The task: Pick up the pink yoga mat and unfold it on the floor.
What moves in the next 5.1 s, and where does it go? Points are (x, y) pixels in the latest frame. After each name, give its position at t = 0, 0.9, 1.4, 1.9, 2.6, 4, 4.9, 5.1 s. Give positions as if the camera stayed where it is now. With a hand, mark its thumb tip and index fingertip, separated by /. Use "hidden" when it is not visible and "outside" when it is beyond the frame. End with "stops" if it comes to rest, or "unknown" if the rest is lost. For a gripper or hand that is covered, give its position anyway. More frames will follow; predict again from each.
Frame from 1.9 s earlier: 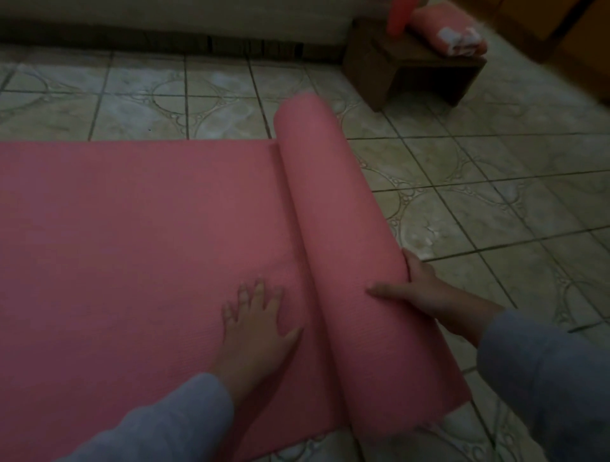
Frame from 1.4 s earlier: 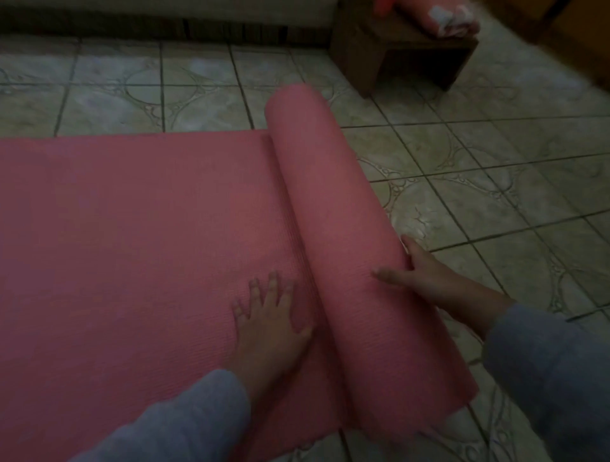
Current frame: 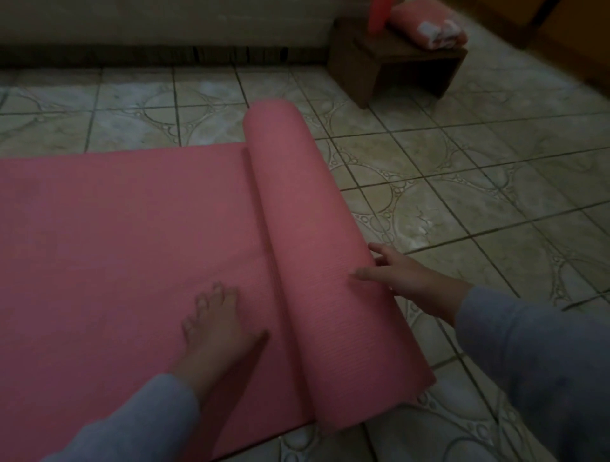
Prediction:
pink yoga mat: (172, 276) (190, 267) (197, 261) (206, 257) (209, 260) (235, 262) (244, 262) (248, 259)
left hand: (267, 327)/(232, 282) (294, 321)/(252, 274) (320, 319)/(274, 266) (312, 325)/(266, 265) (303, 316)/(258, 267) (351, 327)/(322, 267) stops
right hand: (348, 271)/(360, 244) (394, 262)/(398, 245) (361, 275)/(397, 227) (400, 267)/(397, 240) (385, 268)/(405, 230) (396, 286)/(420, 214) (420, 276)/(448, 222) (449, 255)/(470, 218)

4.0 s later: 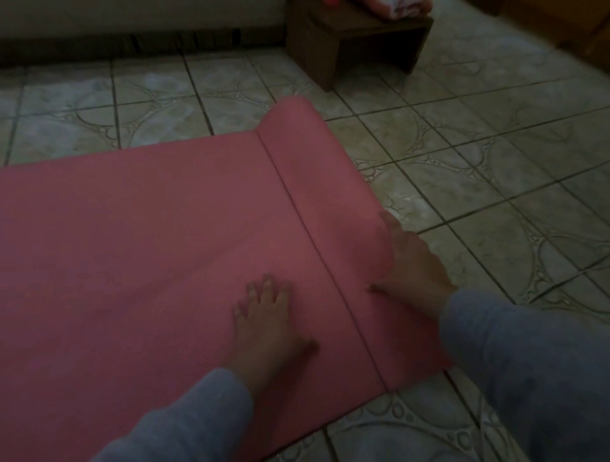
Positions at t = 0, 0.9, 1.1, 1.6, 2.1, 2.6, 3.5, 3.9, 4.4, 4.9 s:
pink yoga mat: (181, 281) (194, 278) (198, 274) (194, 275) (90, 320) (74, 326) (111, 318) (123, 312) (130, 305) (135, 318)
left hand: (318, 339)/(284, 274) (320, 342)/(285, 275) (319, 341)/(285, 274) (300, 342)/(269, 274) outside outside (72, 429)/(16, 353) (117, 400)/(77, 333) (31, 406)/outside (19, 444)/outside
right hand: (365, 288)/(384, 208) (391, 274)/(417, 212) (421, 248)/(440, 206) (329, 318)/(337, 253) (197, 291)/(217, 223) (6, 414)/(58, 321) (156, 365)/(176, 296) (208, 340)/(230, 280) (109, 341)/(159, 273) (117, 372)/(167, 293)

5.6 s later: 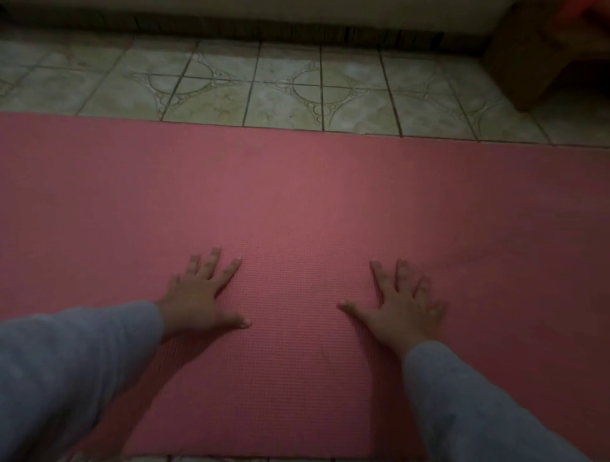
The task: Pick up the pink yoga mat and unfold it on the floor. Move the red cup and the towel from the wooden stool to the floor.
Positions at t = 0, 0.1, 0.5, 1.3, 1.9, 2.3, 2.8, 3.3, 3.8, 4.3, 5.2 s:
pink yoga mat: (300, 267) (300, 267) (296, 267) (297, 263) (295, 262) (415, 202) stops
left hand: (249, 323)/(238, 255) (249, 323)/(238, 255) (250, 320)/(239, 252) (251, 319)/(237, 248) (259, 305)/(242, 240) (269, 290)/(246, 236) (484, 208)/(456, 162) unknown
right hand: (342, 302)/(376, 259) (342, 301)/(376, 260) (344, 295)/(375, 256) (346, 298)/(377, 257) (375, 297)/(411, 262) (382, 291)/(413, 262) outside unknown

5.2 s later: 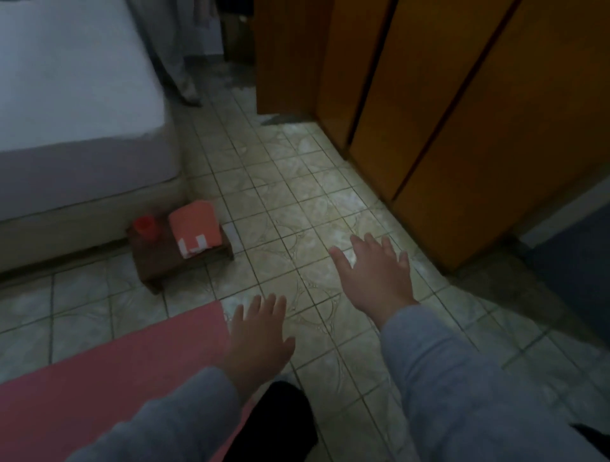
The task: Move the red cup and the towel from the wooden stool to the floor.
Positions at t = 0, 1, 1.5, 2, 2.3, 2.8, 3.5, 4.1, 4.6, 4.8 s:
red plastic cup: (147, 228) (147, 228) (147, 228) (147, 228) (146, 229) (111, 251) (72, 311) stops
folded orange and white towel: (195, 228) (195, 228) (195, 228) (195, 228) (195, 228) (195, 228) (195, 228) (154, 247) (148, 249) (146, 251)
left hand: (295, 330)/(283, 289) (232, 169)/(211, 159) (186, 211)/(163, 204) (163, 230)/(123, 230) (161, 226)/(127, 228) (124, 248)/(96, 250) (82, 304)/(59, 316) (115, 280)/(107, 288) (148, 255)/(124, 270) (144, 261)/(130, 282)
right hand: (334, 247)/(354, 232) (243, 145)/(247, 142) (200, 186)/(203, 177) (187, 226)/(191, 211) (181, 230)/(183, 213) (160, 238)/(163, 220) (140, 246)/(143, 227) (141, 235)/(153, 215) (142, 235)/(156, 222) (139, 231)/(155, 217)

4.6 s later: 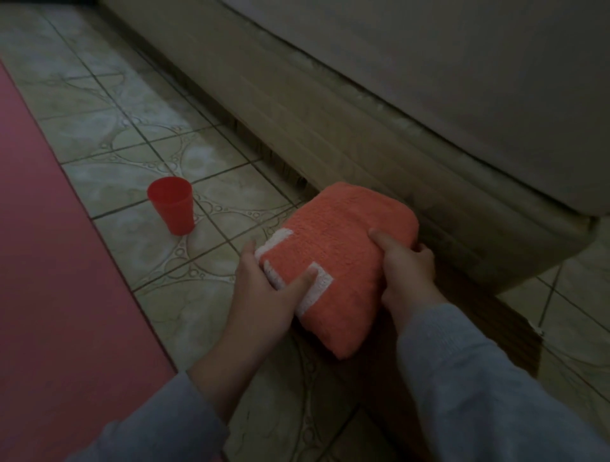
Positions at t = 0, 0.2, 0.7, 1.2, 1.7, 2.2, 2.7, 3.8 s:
folded orange and white towel: (338, 260) (331, 259) (306, 257) (165, 192) (194, 263) (196, 265) (210, 255) (220, 260)
left hand: (321, 268)/(260, 234) (292, 271)/(233, 263) (289, 254)/(285, 275) (136, 241)/(125, 215) (168, 300)/(153, 274) (170, 266)/(129, 260) (216, 297)/(176, 248) (305, 309)/(291, 254)
right hand: (368, 227)/(413, 240) (376, 216)/(421, 231) (349, 217)/(367, 223) (250, 200)/(249, 188) (256, 253)/(261, 253) (241, 255)/(246, 238) (246, 227)/(255, 201) (428, 321)/(455, 300)

